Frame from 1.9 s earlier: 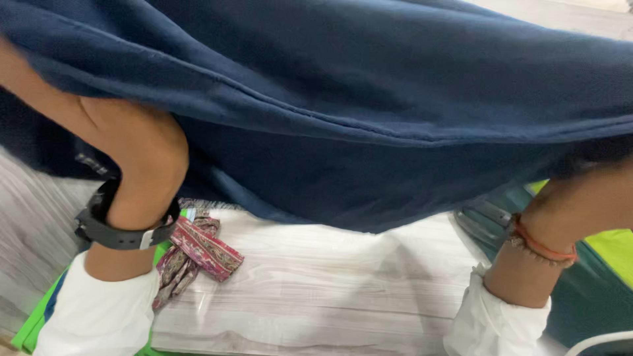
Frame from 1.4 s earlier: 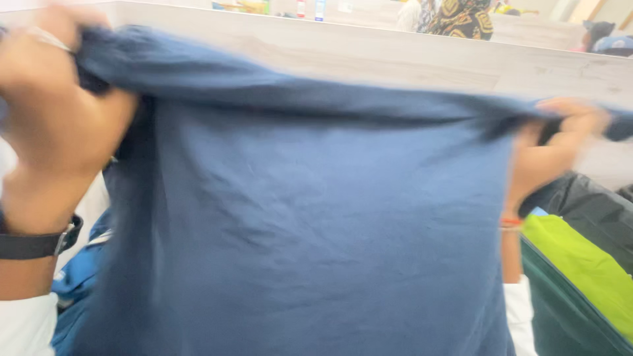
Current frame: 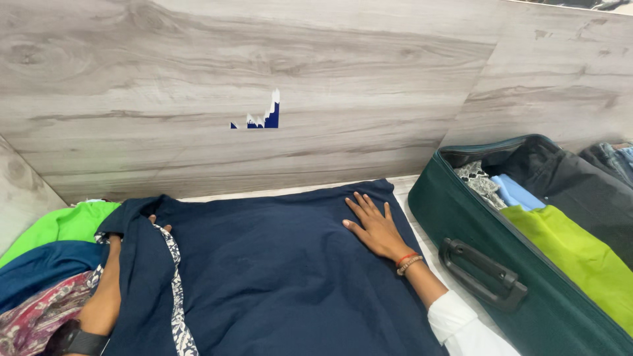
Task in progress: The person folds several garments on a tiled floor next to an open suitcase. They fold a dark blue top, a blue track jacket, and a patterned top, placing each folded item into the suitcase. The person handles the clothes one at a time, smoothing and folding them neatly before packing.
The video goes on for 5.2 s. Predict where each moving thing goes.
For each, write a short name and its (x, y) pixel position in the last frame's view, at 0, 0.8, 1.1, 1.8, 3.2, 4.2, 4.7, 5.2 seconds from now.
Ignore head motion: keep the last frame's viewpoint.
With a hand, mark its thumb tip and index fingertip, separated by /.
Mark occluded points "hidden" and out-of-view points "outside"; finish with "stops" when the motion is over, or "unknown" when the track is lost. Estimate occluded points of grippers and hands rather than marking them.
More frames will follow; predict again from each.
navy top with white floral trim: (272, 277) (267, 268) (271, 267) (282, 289) (291, 292) (283, 273) (267, 297) (278, 299)
left hand: (162, 251)/(144, 218) (168, 252)/(152, 218) (170, 247)/(153, 213) (170, 256)/(160, 220) outside/(124, 336) (155, 339)/outside outside outside
right hand: (346, 224)/(348, 200) (352, 214)/(351, 193) (353, 215)/(351, 193) (339, 226)/(336, 203) outside outside/(280, 343) (418, 315)/(393, 289) (473, 308)/(464, 303)

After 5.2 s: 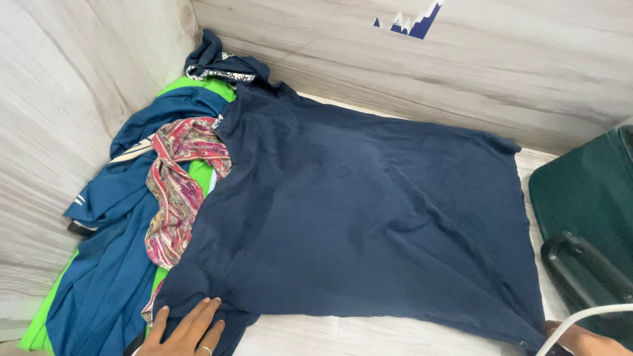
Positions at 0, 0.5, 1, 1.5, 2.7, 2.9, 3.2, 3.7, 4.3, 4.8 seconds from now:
navy top with white floral trim: (346, 218) (341, 221) (353, 193) (330, 190) (339, 205) (331, 202) (333, 192) (341, 192) (362, 193) (362, 193)
pink paisley patterned top: (176, 168) (176, 168) (176, 168) (176, 168) (149, 204) (168, 173) stops
left hand: (220, 336)/(221, 304) (83, 327)/(104, 281) (226, 210)/(199, 191) (140, 228)/(129, 202) (92, 263)/(98, 230) (194, 232)/(153, 180) (211, 178)/(202, 159) (197, 167)/(191, 161) (259, 196)/(255, 162) (317, 217)/(310, 182)
right hand: (549, 328)/(539, 319) (587, 335)/(571, 315) (463, 244)/(462, 209) (304, 298)/(292, 229) (262, 119)/(260, 114) (277, 100)/(264, 94) (340, 81)/(316, 55) (510, 94)/(501, 83) (397, 229)/(394, 191) (439, 204)/(440, 176)

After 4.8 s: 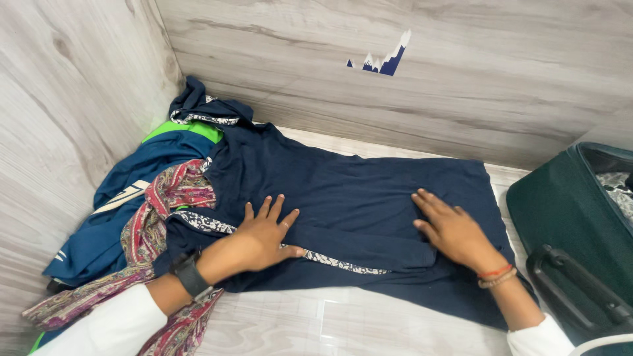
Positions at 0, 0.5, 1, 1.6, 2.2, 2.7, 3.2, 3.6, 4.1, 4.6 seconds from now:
navy top with white floral trim: (346, 222) (342, 219) (345, 216) (334, 233) (302, 229) (283, 227) (332, 212) (342, 217) (324, 220) (289, 232)
left hand: (302, 245)/(292, 210) (285, 145)/(287, 131) (266, 141)/(262, 131) (269, 209)/(253, 211) (276, 206)/(260, 207) (235, 195)/(237, 191) (194, 136)/(181, 160) (209, 156)/(205, 147) (176, 122)/(166, 123) (225, 162)/(222, 160)
right hand: (417, 222)/(415, 195) (459, 175)/(460, 156) (483, 175)/(482, 165) (413, 202)/(410, 177) (205, 113)/(215, 103) (180, 161)/(182, 149) (184, 229)/(169, 207) (248, 205)/(243, 187) (141, 263)/(149, 204) (219, 155)/(216, 135)

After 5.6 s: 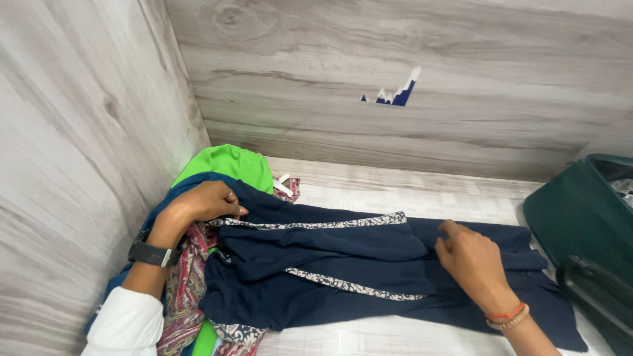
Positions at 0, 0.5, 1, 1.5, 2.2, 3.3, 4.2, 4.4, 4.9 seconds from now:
navy top with white floral trim: (361, 262) (374, 263) (374, 263) (361, 266) (320, 278) (315, 256) (375, 276) stops
left hand: (246, 213)/(231, 215) (359, 279)/(353, 238) (353, 278)/(349, 237) (351, 278)/(348, 238) (318, 230)/(318, 218) (318, 253)/(313, 215) (337, 254)/(331, 238) (346, 264)/(338, 246) (370, 274)/(351, 236)
right hand: (435, 239)/(440, 227) (399, 277)/(397, 239) (500, 259)/(517, 235) (507, 247)/(511, 246) (387, 229)/(381, 206) (402, 256)/(408, 227) (393, 252)/(386, 214) (384, 249)/(393, 214) (381, 248)/(390, 219)

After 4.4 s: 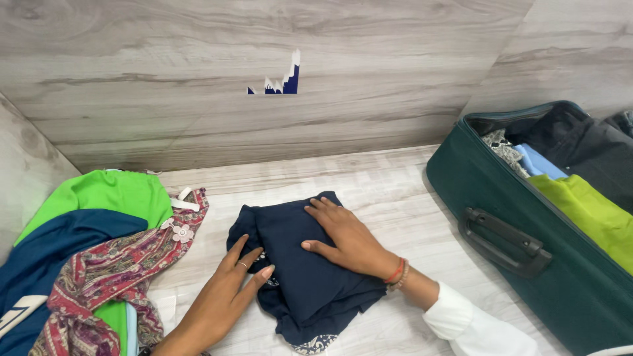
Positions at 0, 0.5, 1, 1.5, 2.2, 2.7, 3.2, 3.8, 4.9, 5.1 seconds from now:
navy top with white floral trim: (302, 272) (299, 269) (285, 278) (286, 270) (288, 175) (285, 294) (274, 303) (440, 180) (547, 166) (547, 166)
left hand: (266, 272)/(258, 252) (293, 274)/(269, 239) (250, 271)/(243, 237) (254, 275)/(247, 238) (222, 233)/(239, 229) (241, 240)/(254, 240) (267, 290)/(258, 273) (506, 143)/(488, 138) (506, 160)/(503, 154) (409, 189)/(405, 182)
right hand: (302, 245)/(306, 206) (301, 243)/(306, 211) (320, 213)/(334, 185) (309, 232)/(333, 203) (306, 215)/(283, 113) (327, 288)/(319, 240) (311, 301)/(305, 254) (575, 180)/(599, 133) (496, 234)/(508, 153) (432, 306)/(404, 218)

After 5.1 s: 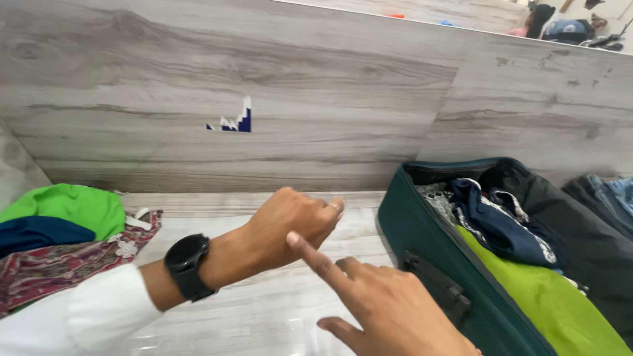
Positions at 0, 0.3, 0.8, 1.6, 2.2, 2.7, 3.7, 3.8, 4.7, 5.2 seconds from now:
teal-blue jersey with striped cuffs: (40, 234) (40, 234) (40, 234) outside outside (269, 182) (307, 166) (305, 162) (201, 153) (137, 190)
pink paisley patterned top: (69, 262) (69, 262) (69, 262) (69, 262) (69, 262) (118, 266) (127, 271) (131, 271) (94, 247) (94, 247)
left hand: (325, 219)/(324, 213) (188, 243)/(168, 249) (47, 203)/(30, 206) (69, 223)/(72, 208) (27, 125)/(41, 117) (197, 272)/(205, 274) (207, 283)/(222, 273) (178, 257)/(179, 254) (120, 119)/(133, 121) (18, 88)/(8, 93)
right hand: (323, 326)/(309, 242) (256, 341)/(229, 266) (86, 323)/(52, 259) (131, 261)/(118, 203) (32, 288)/(24, 261) (339, 95)/(316, 86) (351, 89)/(359, 84) (347, 88)/(356, 81) (249, 111)/(262, 116) (315, 110)/(307, 106)

